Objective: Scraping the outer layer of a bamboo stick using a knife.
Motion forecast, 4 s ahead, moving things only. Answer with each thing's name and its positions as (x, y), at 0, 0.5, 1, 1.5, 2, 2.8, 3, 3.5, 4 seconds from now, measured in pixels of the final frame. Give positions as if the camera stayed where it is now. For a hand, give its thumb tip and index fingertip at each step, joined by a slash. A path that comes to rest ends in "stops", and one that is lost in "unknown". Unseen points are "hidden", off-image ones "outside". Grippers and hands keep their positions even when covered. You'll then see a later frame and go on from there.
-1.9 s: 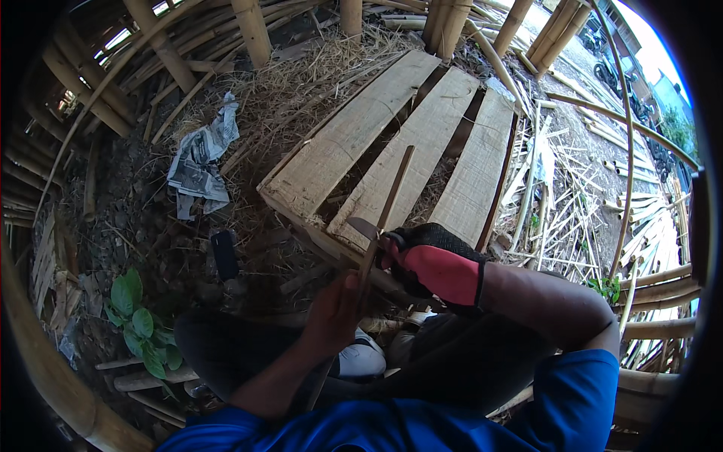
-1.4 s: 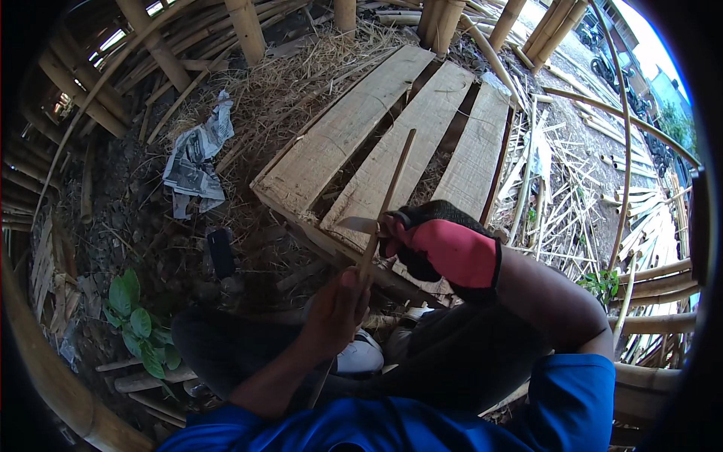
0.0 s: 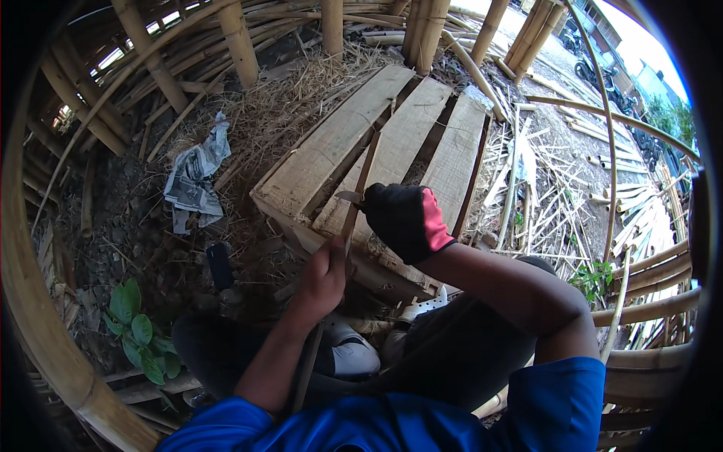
thin bamboo stick: (340, 258) (335, 265) (351, 264) (350, 262) (384, 282) (387, 276) (349, 264) (362, 266) (333, 253)
small knife: (359, 200) (364, 189) (369, 176) (382, 197) hidden hidden hidden hidden hidden
left hand: (340, 238)/(348, 262) (325, 243)/(344, 272) (342, 255)/(354, 279) (339, 251)/(356, 279) (365, 269)/(380, 301) (371, 265)/(386, 298) (339, 254)/(353, 282) (345, 257)/(357, 289) (324, 246)/(341, 259)
right hand: (375, 201)/(384, 201) (410, 142)/(421, 166) (382, 168)/(388, 146) (391, 176)/(401, 192) (450, 90)/(455, 130) (473, 90)/(475, 130) (406, 139)/(414, 175) (428, 103)/(438, 142) (372, 191)/(364, 178)

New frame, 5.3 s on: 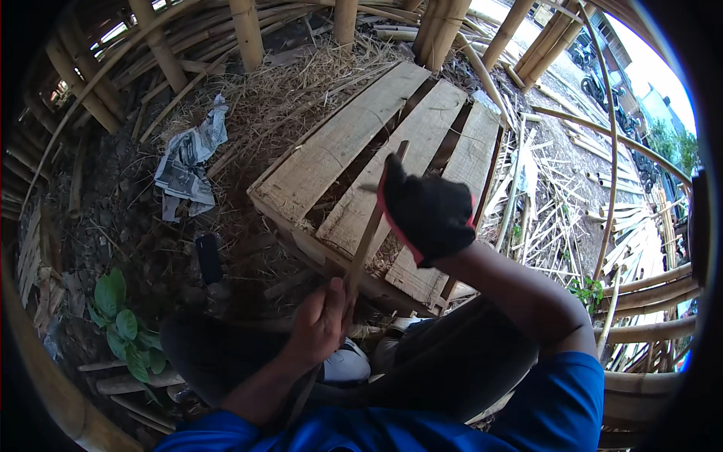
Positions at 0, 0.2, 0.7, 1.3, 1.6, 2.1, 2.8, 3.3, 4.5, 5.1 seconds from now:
thin bamboo stick: (352, 279) (348, 273) (357, 283) (359, 282) (380, 283) (343, 277) (338, 278) (335, 277) (343, 282) (339, 283)
small knife: (378, 190) (367, 211) (396, 168) (397, 164) hidden hidden (370, 263) hidden (385, 170) (384, 173)
left hand: (333, 275)/(350, 299) (337, 272)/(352, 295) (342, 282)/(354, 305) (341, 277)/(353, 309) (357, 286)/(370, 319) (328, 263)/(342, 298) (354, 292)/(353, 288) (343, 280)/(349, 281) (334, 269)/(346, 300) (330, 263)/(343, 292)
right hand: (377, 199)/(386, 171) (374, 203)/(377, 170) (404, 155)/(409, 151) (401, 163)/(407, 142) (453, 121)/(453, 155) (398, 220)/(397, 194) (381, 272)/(395, 290) (370, 288)/(385, 305) (395, 177)/(395, 179) (380, 178)/(392, 188)

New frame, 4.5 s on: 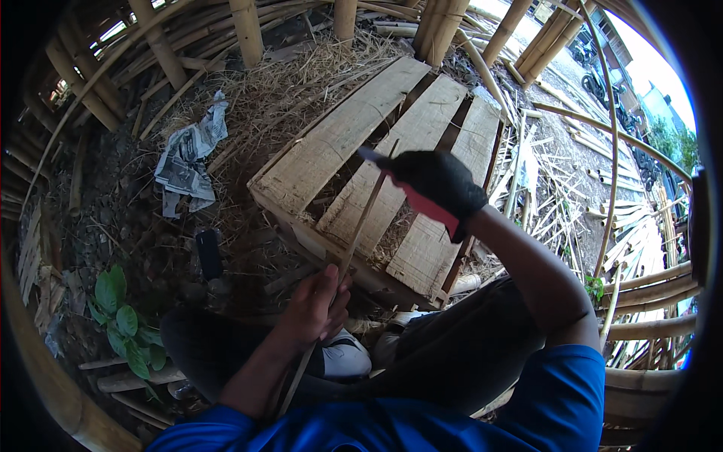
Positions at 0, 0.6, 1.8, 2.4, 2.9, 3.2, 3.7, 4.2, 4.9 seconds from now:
small knife: (382, 163) (381, 166) (372, 196) (339, 229) (359, 206) (345, 238) (393, 150) (361, 215) hidden
left hand: (332, 262)/(344, 293) (327, 256)/(341, 285) (325, 263)/(344, 281) (326, 260)/(345, 281) (325, 262)/(347, 284) (334, 261)/(358, 284) (326, 268)/(345, 289) (328, 265)/(338, 289) (316, 266)/(330, 291)
right hand: (392, 169)/(392, 171) (377, 171)/(389, 181) (373, 200)/(384, 208) (355, 231)/(356, 229) (364, 208)/(376, 216) (351, 240)/(367, 243) (396, 160)/(408, 165) (366, 228)/(377, 226) (435, 155)/(435, 159)

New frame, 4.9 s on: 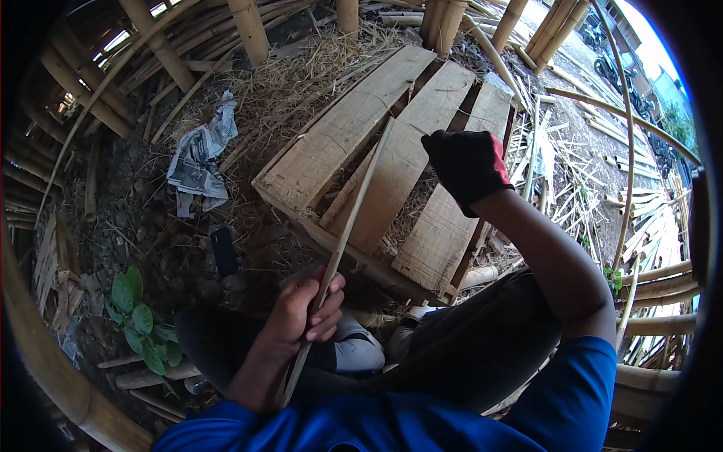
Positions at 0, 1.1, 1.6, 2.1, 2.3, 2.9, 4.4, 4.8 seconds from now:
thin bamboo stick: (336, 260) (371, 297) (398, 327) (425, 319) (415, 295) (350, 242) (325, 252) (314, 254)
small knife: hidden (389, 183) (403, 181) (448, 181) (434, 150) (368, 110) (338, 188) (367, 134)
slatted wooden crate: (392, 168) (408, 181) (406, 183) (412, 175) (408, 170) (398, 169) stops
left hand: (317, 264)/(333, 289) (343, 242)/(358, 202) (339, 234)/(364, 194) (343, 232)/(372, 193) (338, 237)/(372, 195) (336, 217)/(350, 266) (317, 237)/(324, 267) (305, 238)/(313, 265)
right hand: (441, 146)/(442, 149) (400, 189)/(409, 178) (423, 195)/(435, 173) (460, 192)/(469, 175) (442, 158)/(455, 155) (380, 121)/(391, 124) (351, 183)/(354, 185) (369, 141)/(380, 147)

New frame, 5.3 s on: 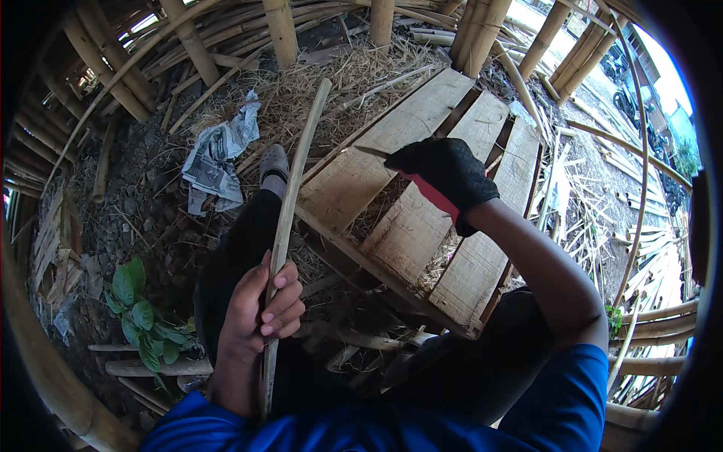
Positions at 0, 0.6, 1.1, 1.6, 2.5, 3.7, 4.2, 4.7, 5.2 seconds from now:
thin bamboo stick: (280, 246) (296, 245) (292, 245) (306, 242) (314, 253) (325, 263) (326, 264) (348, 271) (365, 303)
small knife: (386, 156) (331, 213) (415, 152) (457, 168) (507, 136) (507, 133) (498, 127) (512, 124) (533, 49)
left hand: (260, 249)/(276, 283) (274, 251)/(290, 287) (269, 253)/(287, 290) (281, 255)/(298, 291) (295, 256)/(310, 292) (308, 265)/(322, 299) (309, 265)/(323, 301) (338, 265)/(346, 295) (366, 269)/(372, 305)
right hand: (406, 163)/(396, 158) (348, 218)/(342, 216) (419, 154)/(431, 157) (465, 172)/(470, 172) (514, 134)/(519, 138) (508, 136)/(510, 141) (506, 130)/(501, 130) (520, 124)/(514, 118) (542, 58)/(524, 54)

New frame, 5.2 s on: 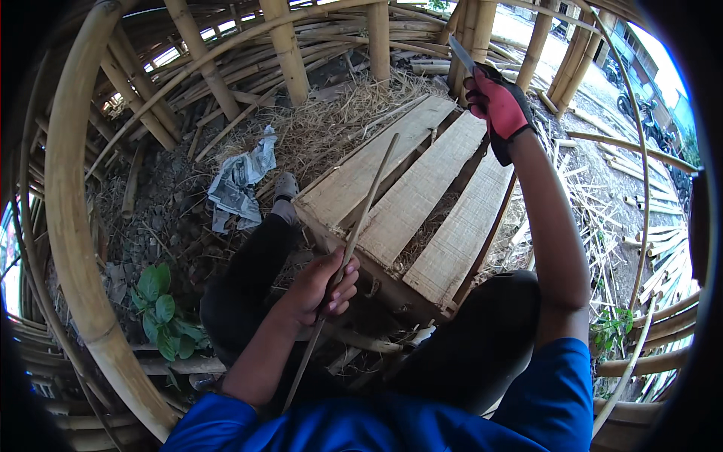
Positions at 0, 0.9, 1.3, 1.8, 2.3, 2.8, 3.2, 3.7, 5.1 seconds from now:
thin bamboo stick: (341, 269) (325, 314) (324, 299) (321, 274) (340, 262) (343, 261) (339, 256) stops
small knife: (471, 64) (435, 135) (437, 122) (384, 161) (372, 195) (372, 191) (377, 162) (356, 211) (369, 186)
left hand: (341, 242)/(348, 272) (332, 274)/(341, 301) (323, 269)/(333, 295) (319, 250)/(326, 277) (336, 240)/(346, 265) (335, 247)/(346, 270) (326, 251)/(330, 278) (328, 250)/(337, 280) (331, 249)/(348, 269)
right hand: (478, 69)/(467, 70) (439, 136)/(428, 137) (444, 118)/(434, 130) (389, 147)/(395, 157) (389, 204)/(380, 191) (388, 196)/(379, 189) (383, 171)/(380, 165) (367, 218)/(365, 217) (377, 200)/(376, 196)

